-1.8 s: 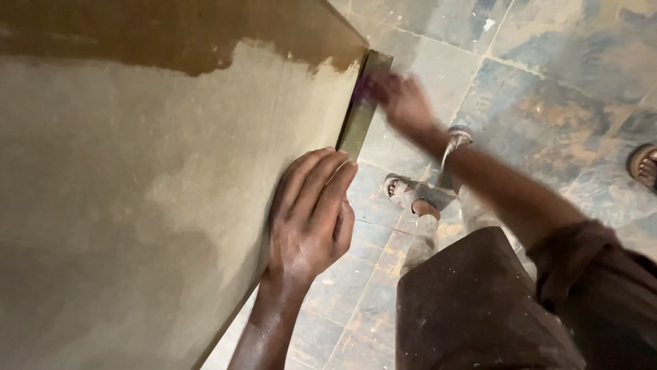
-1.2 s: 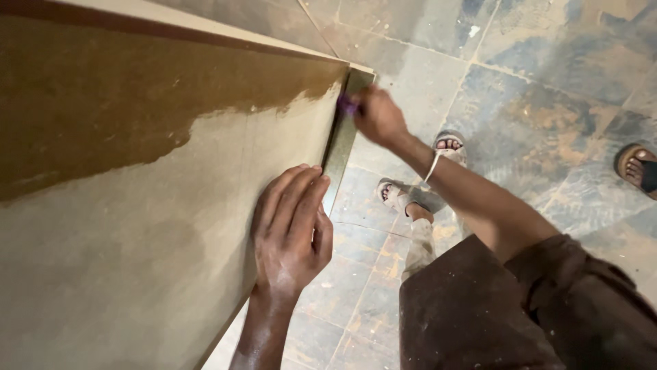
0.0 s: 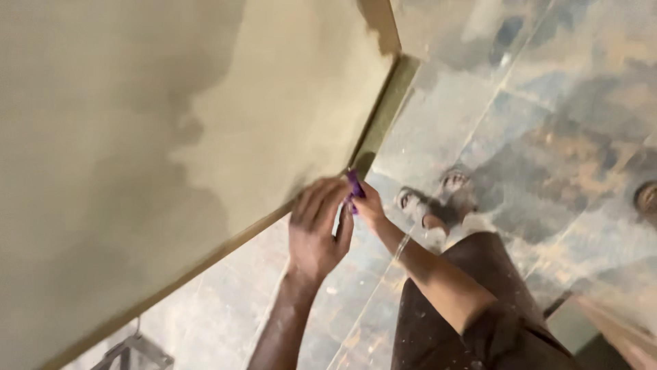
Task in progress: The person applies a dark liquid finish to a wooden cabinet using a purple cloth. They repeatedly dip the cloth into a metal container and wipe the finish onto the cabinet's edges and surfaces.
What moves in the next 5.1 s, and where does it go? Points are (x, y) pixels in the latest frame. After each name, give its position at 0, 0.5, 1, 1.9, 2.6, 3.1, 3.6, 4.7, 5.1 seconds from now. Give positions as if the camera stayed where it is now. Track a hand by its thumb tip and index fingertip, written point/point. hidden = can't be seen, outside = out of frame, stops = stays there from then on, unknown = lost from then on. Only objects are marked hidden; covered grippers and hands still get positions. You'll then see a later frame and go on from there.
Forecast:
purple cloth: (354, 190) (273, 233) (149, 180) (161, 63) (178, 82) (184, 101) (127, 206) outside outside
left hand: (345, 201)/(344, 186) (206, 251)/(219, 249) (101, 214)/(117, 217) (113, 97)/(124, 107) (136, 92)/(136, 90) (103, 100)/(108, 100) (50, 198)/(64, 196) outside outside
right hand: (349, 196)/(345, 185) (263, 218)/(259, 213) (146, 178)/(138, 160) (163, 67)/(165, 61) (180, 80)/(175, 68) (189, 106)/(186, 93) (135, 204)/(126, 189) outside outside

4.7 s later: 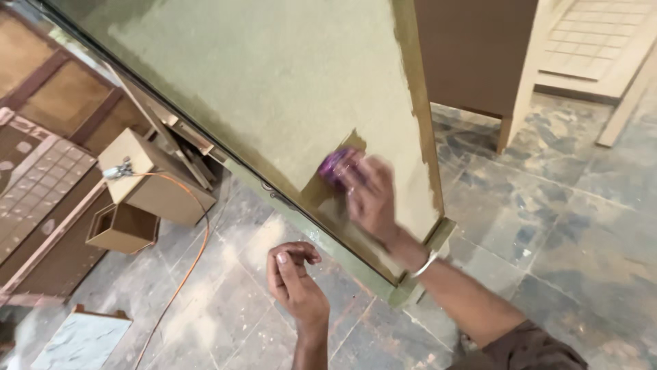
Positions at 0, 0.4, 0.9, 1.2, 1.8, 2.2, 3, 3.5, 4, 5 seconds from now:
purple cloth: (337, 166) (373, 144) (416, 111) (330, 205) (427, 82) (310, 210) (293, 184) (304, 143) outside (218, 147)
left hand: (281, 257)/(299, 253) (318, 241)/(334, 235) (331, 236)/(345, 232) (358, 263)/(356, 245) (348, 237)/(352, 228) (353, 248)/(349, 228) (302, 247)/(298, 225) (296, 252)/(280, 232) (298, 233)/(292, 218) (183, 248)/(143, 196)
right hand: (354, 188)/(342, 166) (380, 167)/(369, 141) (412, 138)/(409, 107) (353, 206)/(338, 191) (431, 104)/(425, 68) (314, 237)/(303, 218) (305, 193)/(288, 180) (317, 165)/(300, 146) (401, 37)/outside (247, 160)/(215, 151)

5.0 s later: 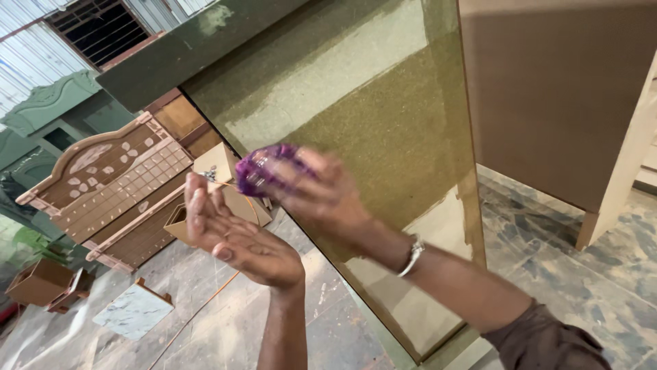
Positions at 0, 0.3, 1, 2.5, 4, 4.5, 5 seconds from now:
purple cloth: (271, 171) (458, 17) outside (363, 264) (333, 301) (296, 318) (327, 245)
left hand: (219, 244)/(206, 197) (229, 244)/(215, 198) (233, 233)/(217, 193) (260, 243)/(226, 204) (254, 269)/(259, 257) (266, 290)/(270, 295) (272, 251)/(276, 254)
right hand: (291, 185)/(267, 173) (449, 58)/(439, 14) (429, 19)/outside (364, 277)/(346, 268) (337, 318)/(329, 297) (299, 308)/(298, 296) (329, 246)/(332, 233)

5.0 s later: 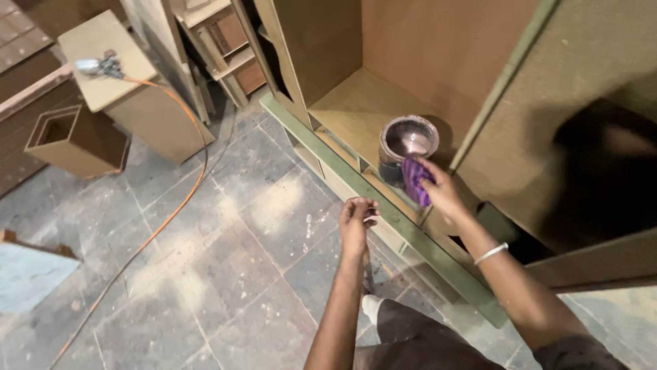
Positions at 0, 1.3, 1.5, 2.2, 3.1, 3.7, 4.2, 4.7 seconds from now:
purple cloth: (416, 181) (413, 175) (410, 180) (438, 199) outside outside outside outside
left hand: (363, 200)/(369, 204) (365, 172)/(369, 172) (364, 174)/(369, 173) (389, 176)/(397, 176) outside outside outside outside
right hand: (422, 181)/(420, 163) (418, 174)/(420, 168) (417, 181)/(418, 173) (448, 199)/(442, 183) outside outside outside outside

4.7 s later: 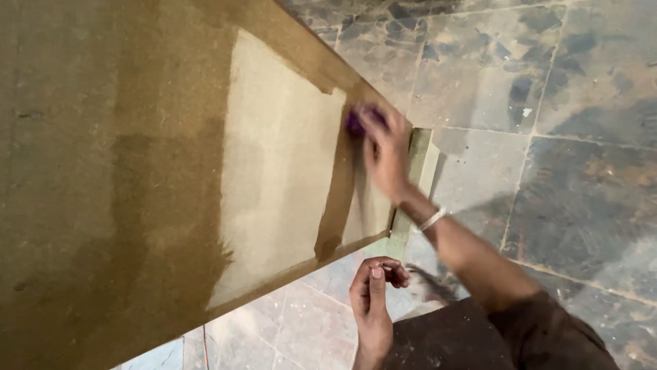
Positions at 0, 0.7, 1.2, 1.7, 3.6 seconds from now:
purple cloth: (364, 120) (379, 185) (194, 206) outside hidden
left hand: (374, 266)/(395, 267) (431, 263)/(413, 235) (287, 366)/(208, 342) (146, 346)/(35, 357) (157, 354)/outside
right hand: (374, 140)/(361, 113) (384, 172)/(377, 157) (232, 222)/(194, 233) outside outside

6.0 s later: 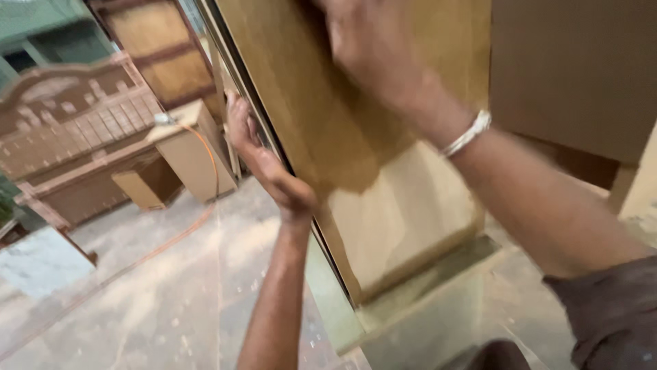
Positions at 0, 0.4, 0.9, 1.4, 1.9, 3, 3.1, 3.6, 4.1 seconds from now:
purple cloth: hidden (360, 241) (473, 217) (448, 229) (363, 260) (387, 207) (371, 218) (384, 170) (470, 95)
left hand: (257, 156)/(242, 107) (266, 163)/(258, 123) (303, 146)/(275, 114) (343, 156)/(329, 126) (368, 160)/(364, 121) (379, 178)/(371, 134) (380, 182)/(372, 133) (372, 178)/(360, 123) (367, 176)/(351, 123)

